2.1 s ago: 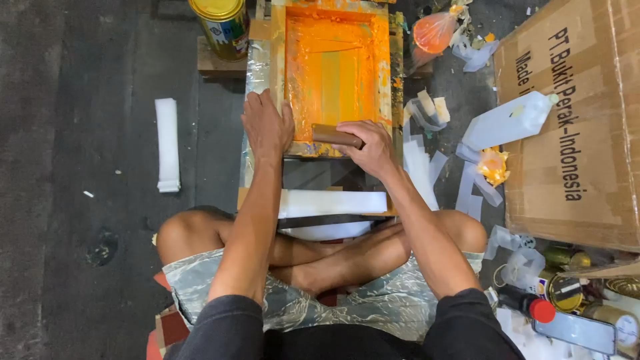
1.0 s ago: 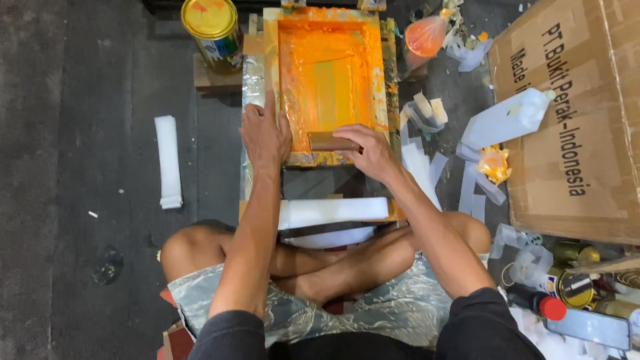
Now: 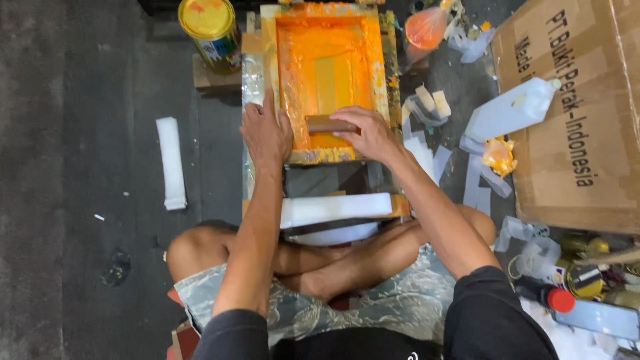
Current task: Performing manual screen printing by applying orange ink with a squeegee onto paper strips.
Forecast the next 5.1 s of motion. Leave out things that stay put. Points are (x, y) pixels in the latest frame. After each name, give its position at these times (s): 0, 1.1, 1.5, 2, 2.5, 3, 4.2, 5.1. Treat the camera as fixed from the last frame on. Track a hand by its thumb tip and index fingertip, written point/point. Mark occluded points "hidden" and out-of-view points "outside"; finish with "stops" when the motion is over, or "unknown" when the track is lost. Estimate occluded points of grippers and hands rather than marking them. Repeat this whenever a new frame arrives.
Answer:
wooden squeegee: (332, 124) (331, 110) (337, 147) (329, 70) (336, 141) (333, 82) (330, 73) (332, 143)
right hand: (334, 129)/(329, 118) (334, 117)/(327, 103) (341, 152)/(335, 139) (334, 78)/(328, 65) (344, 144)/(335, 133) (334, 91)/(331, 74) (333, 85)/(328, 68) (339, 149)/(331, 139)

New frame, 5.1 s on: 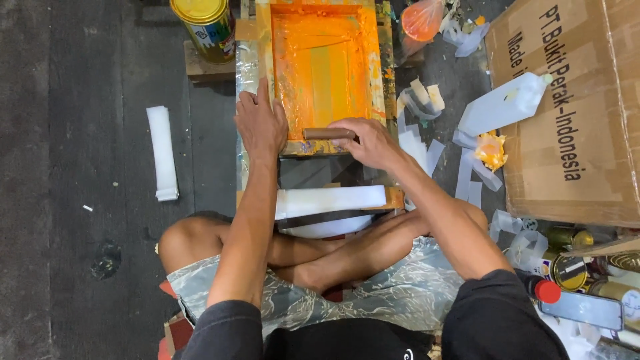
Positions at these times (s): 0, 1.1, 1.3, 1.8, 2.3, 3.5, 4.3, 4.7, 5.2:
wooden squeegee: (329, 134) (331, 134) (332, 132) (325, 71) (330, 137) (332, 137) (325, 73) (330, 137) (332, 84)
right hand: (336, 140)/(328, 130) (342, 143)/(332, 128) (339, 136)/(331, 127) (329, 80)/(323, 68) (338, 146)/(331, 134) (335, 143)/(325, 133) (327, 81)/(317, 71) (334, 144)/(325, 133) (337, 93)/(324, 80)

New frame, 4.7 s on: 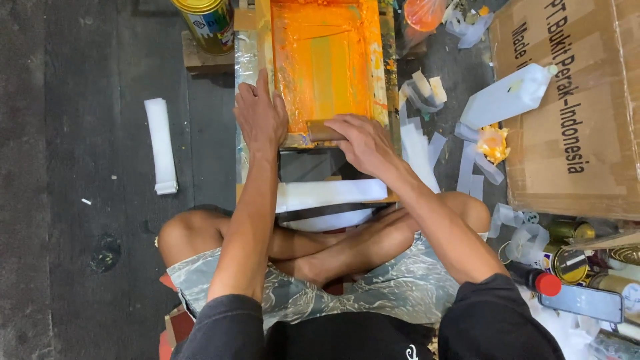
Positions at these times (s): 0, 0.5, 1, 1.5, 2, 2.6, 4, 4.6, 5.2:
wooden squeegee: (332, 130) (334, 76) (330, 97) (333, 130) (327, 56) (333, 125) (328, 50) (329, 121) (325, 43)
right hand: (336, 137)/(326, 126) (339, 85)/(326, 72) (332, 106)/(322, 92) (337, 138)/(327, 127) (327, 68)/(319, 51) (338, 128)/(324, 123) (332, 60)/(321, 48) (336, 127)/(321, 118) (326, 53)/(316, 40)

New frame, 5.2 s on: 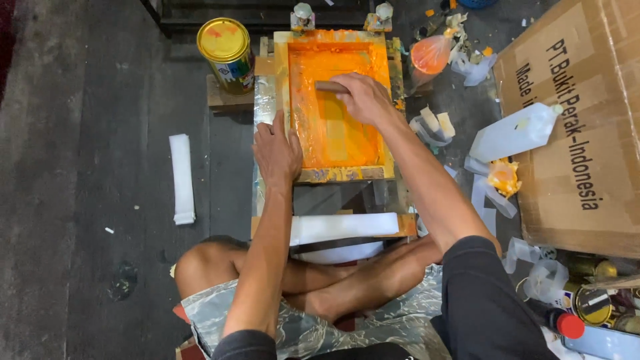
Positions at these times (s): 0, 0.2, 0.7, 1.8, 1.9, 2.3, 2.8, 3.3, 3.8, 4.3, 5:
wooden squeegee: (338, 87) (339, 109) (342, 157) (339, 129) (336, 98) (336, 132) (353, 138) (385, 135) stops
wooden printing screen with orange ink: (333, 104) (333, 104) (333, 104) (333, 104) (333, 104) (333, 104) (333, 104) (333, 104) (334, 104) (339, 86) (344, 65)
left hand: (291, 131)/(281, 113) (291, 132)/(281, 114) (290, 131)/(281, 112) (290, 132)/(280, 112) (290, 132)/(280, 114) (290, 133)/(281, 114) (289, 131)/(279, 112) (289, 132)/(280, 114) (308, 191)/(277, 157) (293, 145)/(269, 125) (285, 109)/(266, 90)
right hand: (339, 95)/(329, 84) (341, 116)/(332, 106) (347, 162)/(334, 157) (345, 134)/(329, 125) (339, 104)/(327, 93) (342, 137)/(329, 128) (356, 151)/(351, 140) (383, 139)/(400, 121) (396, 174)/(412, 155) (340, 200)/(337, 187) (333, 194)/(332, 190)

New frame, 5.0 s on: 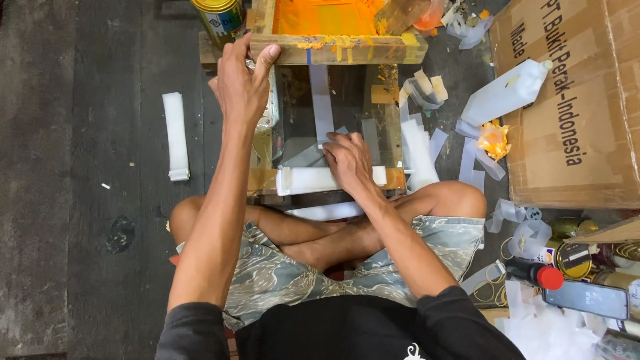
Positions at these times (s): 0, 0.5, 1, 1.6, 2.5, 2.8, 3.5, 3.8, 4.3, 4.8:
wooden printing screen with orange ink: (335, 8) (327, 42) (322, 60) stops
translucent white paper strip: (321, 102) (350, 135) (301, 109) (172, 110) (183, 134) (185, 134) (175, 133) stops
translucent white paper strip: hidden hidden hidden hidden hidden hidden (322, 174) (322, 174) (324, 174) (329, 141)
left hand: (274, 46)/(256, 33) (287, 102)/(261, 85) (274, 134)/(255, 116) (180, 144)/(186, 157) (168, 140)/(174, 141) (171, 140)/(173, 140) (301, 180)/(298, 162) (300, 178)/(296, 160) (302, 166)/(296, 167) (295, 142)/(291, 138)
right hand: (325, 148)/(324, 145) (419, 128)/(415, 121) (344, 124)/(339, 119) (191, 131)/(192, 126) (189, 142)/(194, 138) (191, 137)/(195, 133) (347, 171)/(348, 156) (342, 173)/(346, 161) (344, 174)/(349, 162) (366, 134)/(361, 136)

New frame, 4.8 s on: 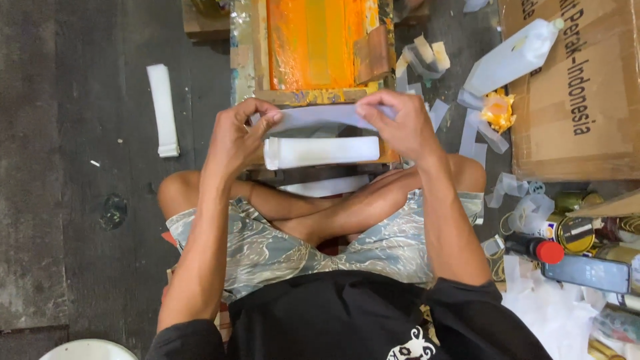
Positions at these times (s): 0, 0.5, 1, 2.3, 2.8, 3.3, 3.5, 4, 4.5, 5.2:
wooden printing screen with orange ink: (320, 30) (320, 30) (320, 30) (320, 30) (321, 25) outside outside outside outside outside
translucent white paper strip: (320, 116) (335, 102) (349, 103) (349, 94) (374, 124) (343, 83) (331, 70) (316, 57) (320, 44) (319, 44)
left hand: (284, 117)/(280, 113) (303, 112)/(305, 72) (333, 125)/(345, 104) (315, 129)/(318, 134) (273, 115)/(260, 88) (250, 15)/outside (252, 1)/outside (253, 0)/outside outside outside
right hand: (360, 107)/(354, 109) (366, 103)/(361, 99) (359, 106)/(360, 106) (355, 89)/(347, 77) (368, 117)/(361, 109) (344, 82)/(356, 81) (333, 109)/(338, 94) (320, 114)/(314, 104) (324, 106)/(318, 93) (327, 105)/(321, 95)

